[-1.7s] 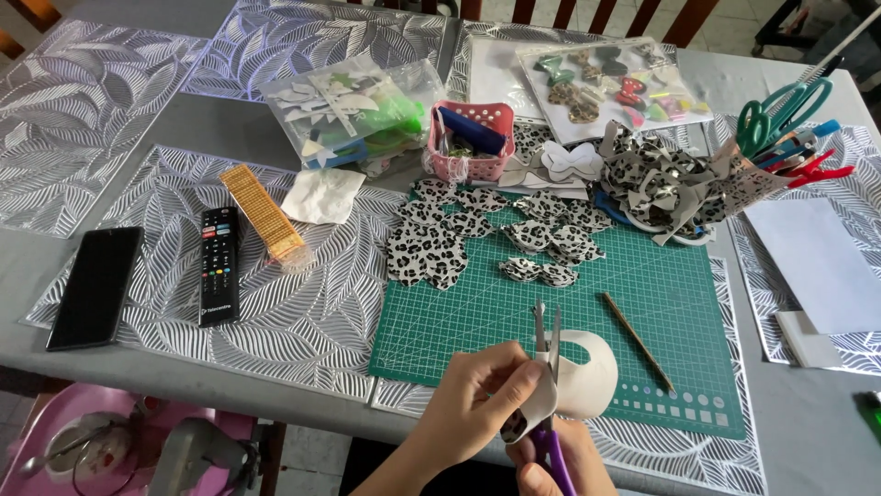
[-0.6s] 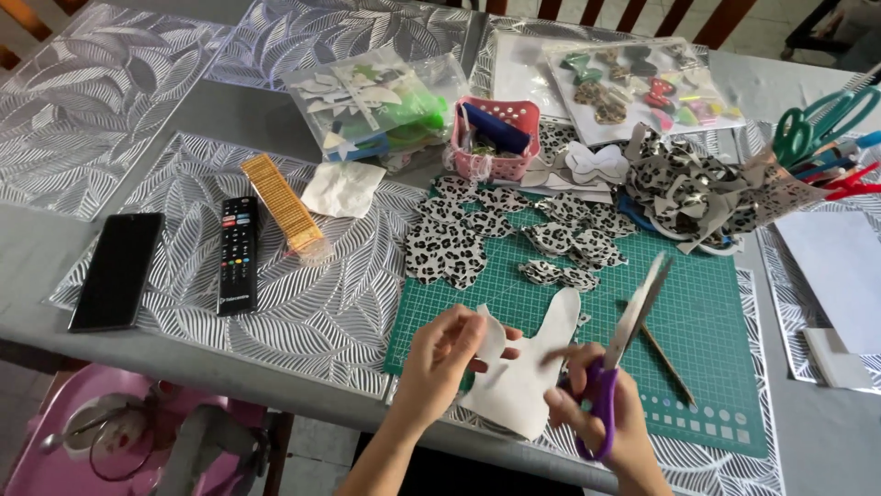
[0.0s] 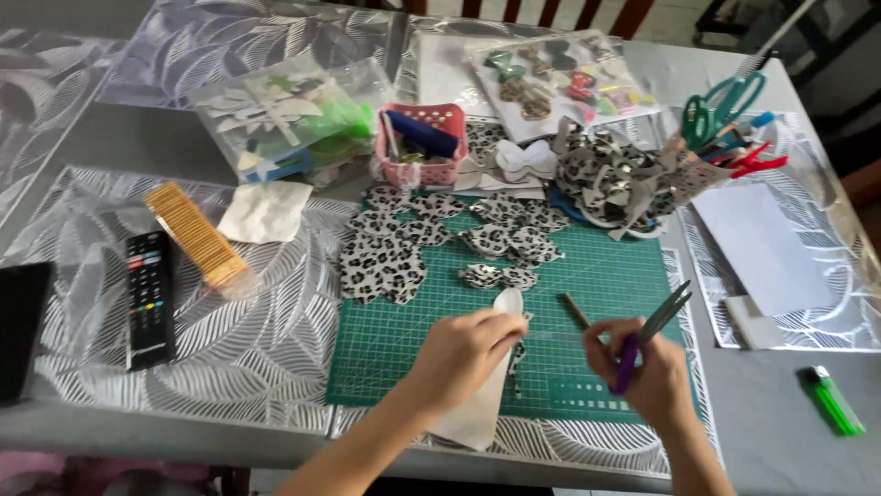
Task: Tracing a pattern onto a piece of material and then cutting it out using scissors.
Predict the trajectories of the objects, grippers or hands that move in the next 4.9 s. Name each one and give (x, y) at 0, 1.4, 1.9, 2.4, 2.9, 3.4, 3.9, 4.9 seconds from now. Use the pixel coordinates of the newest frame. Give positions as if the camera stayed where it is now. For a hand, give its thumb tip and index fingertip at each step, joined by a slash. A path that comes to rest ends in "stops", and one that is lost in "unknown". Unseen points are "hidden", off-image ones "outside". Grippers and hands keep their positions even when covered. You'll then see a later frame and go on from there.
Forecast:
purple-handled scissors: (643, 335) (607, 257) (690, 267) (629, 332) (569, 442) (534, 424) stops
leopard-print fabric sheet with white backing: (475, 406) (478, 383) (498, 360) (512, 370) (492, 331) (498, 363) (497, 365) (500, 344)
small leopard-print bow cutout: (509, 304) hidden (628, 259) stops
left hand: (521, 338)/(524, 332) (463, 390)/(462, 371) (484, 327)/(491, 308) (512, 395)/(493, 375) (507, 369)/(485, 346) (518, 394)/(479, 371) (518, 398)/(487, 361) (507, 396)/(481, 374)
right hand: (611, 344)/(624, 359) (618, 283)/(599, 282) (646, 302)/(653, 280) (573, 368)/(596, 365) outside/(545, 484) outside/(515, 463) outside/(518, 465) outside/(518, 481)

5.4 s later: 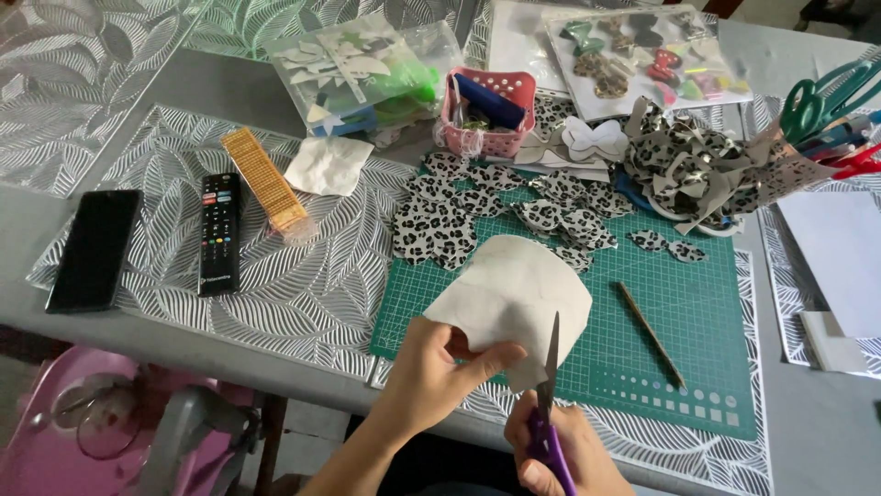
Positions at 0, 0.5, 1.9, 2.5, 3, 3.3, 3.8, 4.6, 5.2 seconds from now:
purple-handled scissors: (545, 400) (545, 403) (552, 406) (555, 410) (557, 407) stops
leopard-print fabric sheet with white backing: (516, 303) (513, 308) (529, 322) (538, 327) (544, 332) (552, 335) (569, 342) (571, 347) (571, 350)
left hand: (523, 355)/(486, 361) (522, 363)/(460, 387) (525, 369)/(481, 369) (532, 378)/(455, 378) (528, 387)/(451, 375) (531, 378)/(470, 371) (534, 386)/(487, 368) (541, 396)/(555, 348) (541, 404)/(570, 335)
right hand: (518, 470)/(525, 460) (523, 477)/(519, 453) (531, 478)/(549, 470) (548, 483)/(556, 470) (550, 485)/(566, 475) (565, 486)/(567, 475) (566, 489)/(569, 476) (572, 489)/(571, 471) (568, 491)/(587, 481)

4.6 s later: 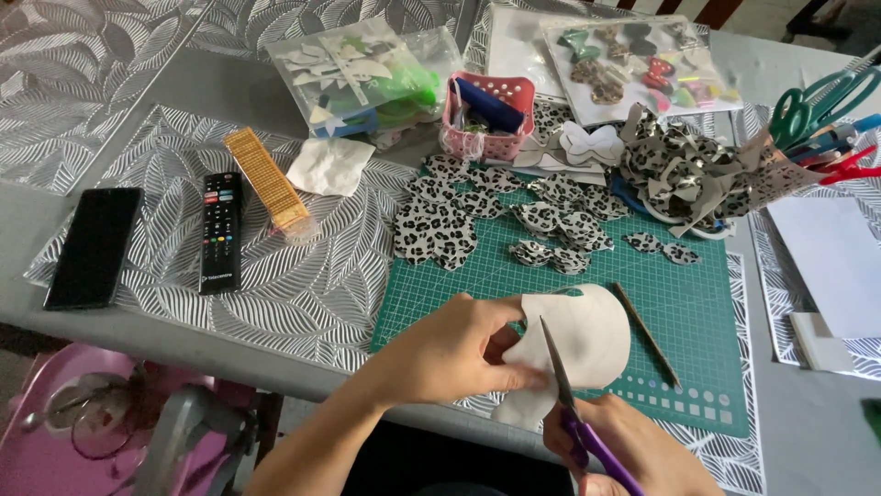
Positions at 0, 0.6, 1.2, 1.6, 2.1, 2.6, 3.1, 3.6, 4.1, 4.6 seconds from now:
purple-handled scissors: (567, 404) (564, 402) (567, 401) (564, 388) (564, 385) (554, 389) (564, 390) (557, 392) (561, 388) (564, 386)
leopard-print fabric sheet with white backing: (573, 342) (573, 344) (575, 344) (569, 333) (557, 336) (539, 350) (567, 334) (559, 329) (554, 324) (562, 323)
left hand: (544, 389)/(557, 343) (544, 397)/(572, 330) (539, 374)/(570, 320) (546, 385)/(568, 297) (546, 390)/(565, 294) (534, 362)/(514, 340) (545, 357)/(546, 353) (534, 367)/(528, 319) (536, 367)/(543, 311) (534, 362)/(548, 320)
right hand: (575, 478)/(572, 464) (571, 480)/(587, 473) (569, 482)/(585, 472) (544, 471)/(553, 474) (537, 472)/(531, 472) (539, 483)/(555, 485) (545, 468)/(541, 467) (539, 421)/(526, 454) (552, 439)/(530, 463) (541, 468)/(538, 462)

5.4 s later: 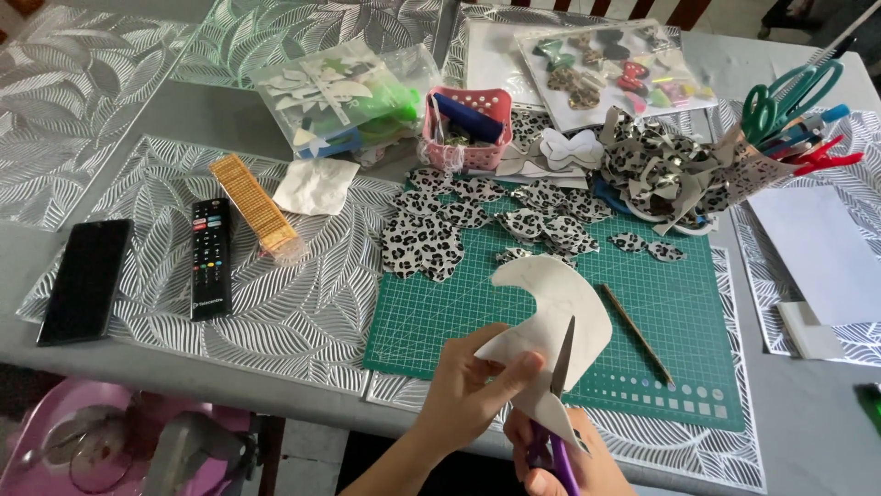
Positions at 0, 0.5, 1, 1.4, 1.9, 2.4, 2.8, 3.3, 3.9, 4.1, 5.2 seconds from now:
leopard-print fabric sheet with white backing: (553, 327) (546, 333) (555, 348) (560, 355) (566, 347) (572, 354) (569, 353) (573, 355) (575, 357) (575, 358) (537, 316)
left hand: (539, 362)/(538, 368) (534, 360)/(538, 362) (544, 371)/(546, 369) (539, 374)/(543, 372) (529, 354)/(543, 344) (538, 345)/(542, 351) (544, 352)/(550, 364) (541, 358)/(551, 363) (540, 367)/(545, 379) stops
right hand: (526, 475)/(523, 453) (522, 470)/(539, 467) (542, 480)/(521, 461) (540, 478)/(543, 470) (523, 455)/(533, 449) (518, 440)/(514, 432) (521, 449)/(509, 429) (530, 453)/(565, 457) (527, 461)/(540, 460) (532, 465)/(558, 459) (515, 452)/(527, 460)

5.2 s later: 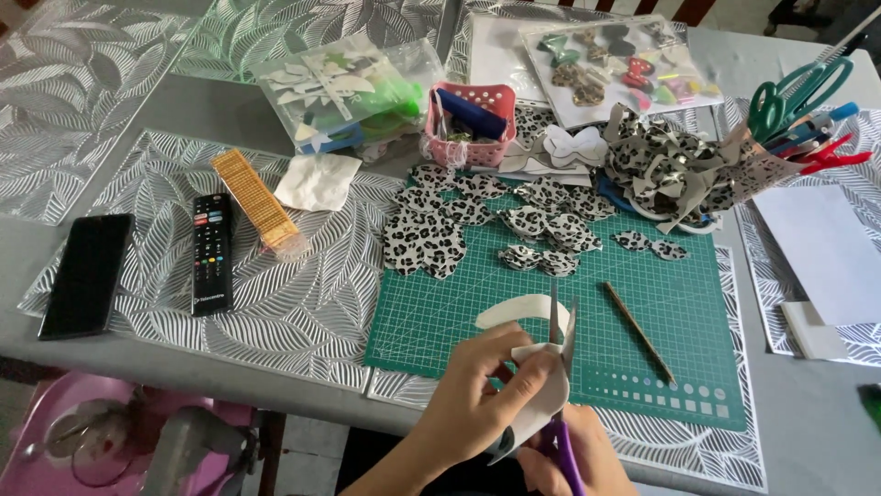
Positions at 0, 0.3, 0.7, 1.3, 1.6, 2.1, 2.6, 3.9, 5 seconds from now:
purple-handled scissors: (562, 380) (561, 381) (637, 363) (632, 325) (644, 336) (554, 412) (551, 395) (556, 396) (559, 392)
wavy white-backed fabric piece: (541, 393) (538, 394) (526, 361) (518, 300) (531, 314) (524, 313) (533, 314) (532, 324) (522, 310)
left hand: (550, 361)/(552, 379) (547, 361)/(558, 373) (543, 374)/(528, 369) (537, 363)/(542, 326) (527, 341)/(529, 344) (522, 345)/(525, 344) (531, 355)/(511, 370) (544, 366)/(548, 367) (547, 362)/(539, 339)
right hand: (518, 451)/(529, 459) (514, 447)/(537, 461) (570, 390)/(582, 400) (558, 354)/(598, 354) (575, 354)/(602, 366) (538, 486)/(542, 464) (526, 470)/(533, 447) (529, 466)/(528, 447) (524, 462)/(533, 447)

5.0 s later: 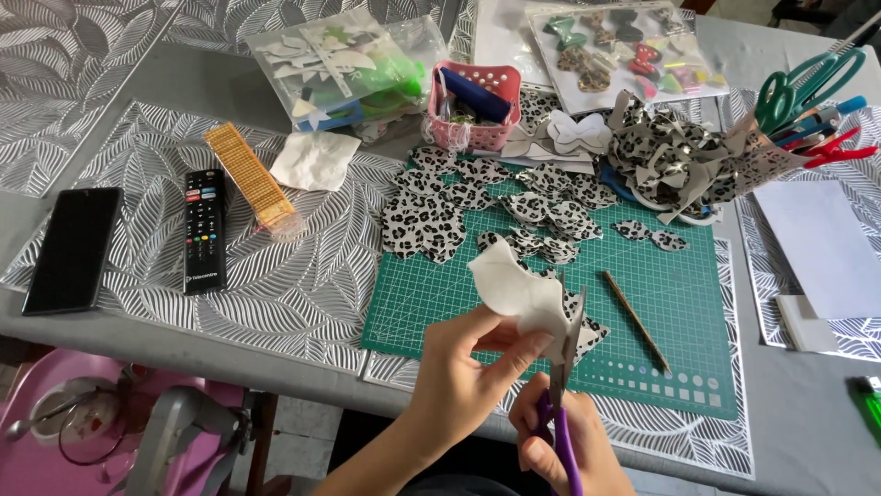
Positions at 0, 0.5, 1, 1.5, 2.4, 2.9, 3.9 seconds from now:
wavy white-backed fabric piece: (523, 295) (531, 297) (535, 295) (538, 302) (556, 307) (554, 311) (558, 319)
left hand: (548, 348)/(539, 324) (555, 356)/(550, 278) (548, 352)/(540, 312) (552, 351)/(552, 268) (552, 359)/(550, 264) (546, 362)/(543, 263) (544, 365)/(564, 259)
right hand: (522, 446)/(529, 432) (536, 445)/(535, 430) (535, 451)/(547, 439) (541, 459)/(537, 436) (558, 461)/(551, 440) (552, 457)/(558, 448) (558, 461)/(570, 450)

